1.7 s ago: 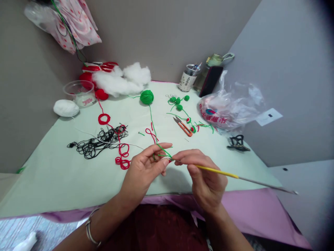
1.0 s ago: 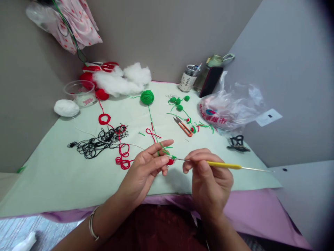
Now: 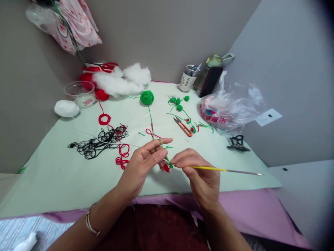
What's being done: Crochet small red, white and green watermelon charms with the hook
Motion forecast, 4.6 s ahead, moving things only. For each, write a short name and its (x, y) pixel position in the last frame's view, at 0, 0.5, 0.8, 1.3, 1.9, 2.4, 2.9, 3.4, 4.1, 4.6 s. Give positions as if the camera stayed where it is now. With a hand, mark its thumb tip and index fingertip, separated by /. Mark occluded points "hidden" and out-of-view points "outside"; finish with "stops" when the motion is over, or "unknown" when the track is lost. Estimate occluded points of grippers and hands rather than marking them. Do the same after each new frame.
yellow-handled crochet hook: (210, 169) (211, 159) (210, 157) (207, 157) (209, 157) (206, 168) (210, 175) (208, 156) (202, 162) (202, 161)
unfinished crocheted watermelon charm: (168, 167) (176, 166) (175, 166) (173, 164) (177, 163) (176, 163) (171, 161) (170, 163) (174, 161) (175, 161)
left hand: (171, 148)/(173, 139) (174, 157)/(172, 140) (172, 158)/(171, 138) (169, 160)/(173, 145) (176, 158)/(174, 143) (176, 159)/(172, 142) (172, 157)/(171, 140) (173, 158)/(174, 144) (173, 153)/(173, 143) (174, 159)/(175, 145)
right hand: (182, 167)/(175, 168) (191, 159)/(186, 162) (191, 157)/(184, 161) (188, 155)/(182, 158) (190, 155)/(183, 157) (179, 161)/(172, 159) (184, 162)/(179, 158) (189, 154)/(183, 157) (176, 157)/(180, 156) (176, 155)/(180, 155)

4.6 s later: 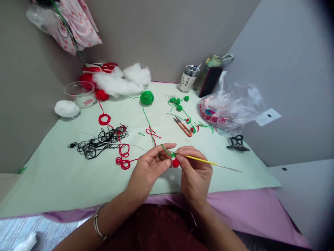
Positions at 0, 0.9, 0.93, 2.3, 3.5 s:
yellow-handled crochet hook: (201, 160) (202, 149) (203, 149) (216, 165) (209, 161)
unfinished crocheted watermelon charm: (175, 160) (172, 163) (171, 163) (166, 161) (163, 161)
left hand: (173, 159)/(175, 145) (171, 159)/(172, 145) (171, 159)/(172, 145) (168, 157)/(169, 145) (166, 156)/(168, 144)
right hand: (175, 155)/(179, 155) (193, 149)/(184, 153) (193, 149)/(184, 154) (191, 159)/(182, 158) (190, 156)/(183, 155)

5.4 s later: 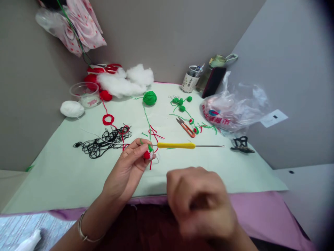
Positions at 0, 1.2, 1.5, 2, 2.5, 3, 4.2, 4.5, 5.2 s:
yellow-handled crochet hook: (177, 146) (207, 164) (202, 159) (207, 180) (209, 152) (221, 169) (192, 199) stops
unfinished crocheted watermelon charm: (148, 153) (168, 160) (173, 163) (174, 160) (172, 163) (171, 163) (169, 161) (167, 162) (170, 161)
left hand: (152, 144)/(149, 145) (172, 159)/(170, 145) (177, 164)/(175, 148) (177, 159)/(176, 145) (175, 161)/(175, 147) (173, 161)/(174, 146) (166, 152)/(168, 144) (165, 155)/(165, 146) (171, 159)/(170, 149)

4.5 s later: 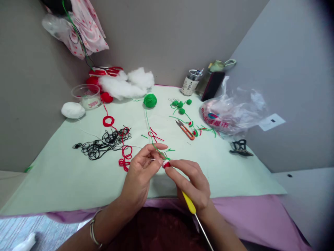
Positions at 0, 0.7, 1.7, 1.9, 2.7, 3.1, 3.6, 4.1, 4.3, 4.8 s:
yellow-handled crochet hook: (188, 202) (189, 202) (213, 170) (213, 161) (202, 165) (207, 155) (216, 176) (196, 196) (212, 164) (216, 164)
unfinished crocheted watermelon charm: (166, 164) (170, 163) (167, 165) (172, 167) (175, 166) (172, 167) (169, 164) (170, 168) (171, 166) (166, 162)
left hand: (165, 157)/(165, 148) (170, 161)/(169, 151) (170, 160)/(169, 147) (173, 164)/(173, 150) (175, 163)/(176, 150) (174, 163)/(175, 150) (172, 162)/(172, 149) (173, 162)/(174, 150) (173, 160)/(173, 147) (171, 158)/(173, 150)
right hand: (176, 175)/(164, 171) (177, 175)/(165, 167) (190, 165)/(181, 163) (195, 161)/(185, 163) (184, 158)/(177, 160) (193, 155)/(185, 159) (189, 169)/(179, 168) (180, 170)/(170, 166) (190, 161)/(182, 162) (190, 160)/(183, 158)

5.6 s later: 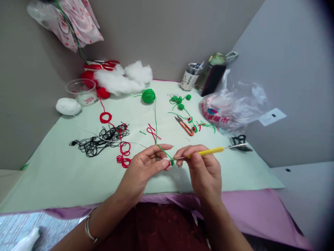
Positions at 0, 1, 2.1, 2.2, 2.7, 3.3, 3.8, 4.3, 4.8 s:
yellow-handled crochet hook: (208, 152) (207, 151) (190, 150) (185, 142) (170, 146) (170, 135) (173, 139) (172, 143) (171, 138)
unfinished crocheted watermelon charm: (170, 164) (170, 161) (167, 140) (165, 131) (160, 131) (159, 124) (161, 128) (158, 132) (158, 131)
left hand: (172, 160)/(171, 147) (173, 160)/(167, 141) (170, 137)/(167, 139) (167, 128)/(165, 130) (162, 127)/(157, 131) (157, 124)/(154, 126) (163, 126)/(158, 128) (157, 129)/(153, 131) (160, 128)/(153, 131)
right hand: (193, 152)/(184, 156) (193, 150)/(185, 154) (177, 141)/(170, 134) (177, 128)/(168, 122) (162, 132)/(160, 132) (159, 123)/(163, 128) (162, 123)/(165, 128) (163, 125)/(166, 129) (159, 123)/(161, 131)

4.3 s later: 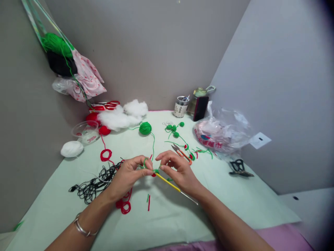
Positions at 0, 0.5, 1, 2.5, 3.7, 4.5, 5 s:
yellow-handled crochet hook: (169, 183) (168, 178) (167, 172) (161, 176) (154, 165) (177, 162) (190, 155)
unfinished crocheted watermelon charm: (155, 172) (155, 171) (155, 169) (150, 169) (145, 162) (153, 165) (167, 151)
orange thread snips: (182, 154) (182, 154) (175, 147) (161, 172) (187, 148) (180, 139) (180, 139)
left hand: (154, 169)/(150, 172) (157, 167)/(151, 170) (153, 167)/(148, 169) (151, 168)/(147, 168) (144, 156)/(141, 165) (155, 158)/(151, 163) (172, 151)/(168, 137)
right hand: (159, 166)/(162, 169) (155, 163)/(158, 170) (169, 148)/(171, 152) (157, 164)/(165, 180) (186, 147)/(187, 139) (163, 162)/(153, 159) (169, 154)/(168, 147)

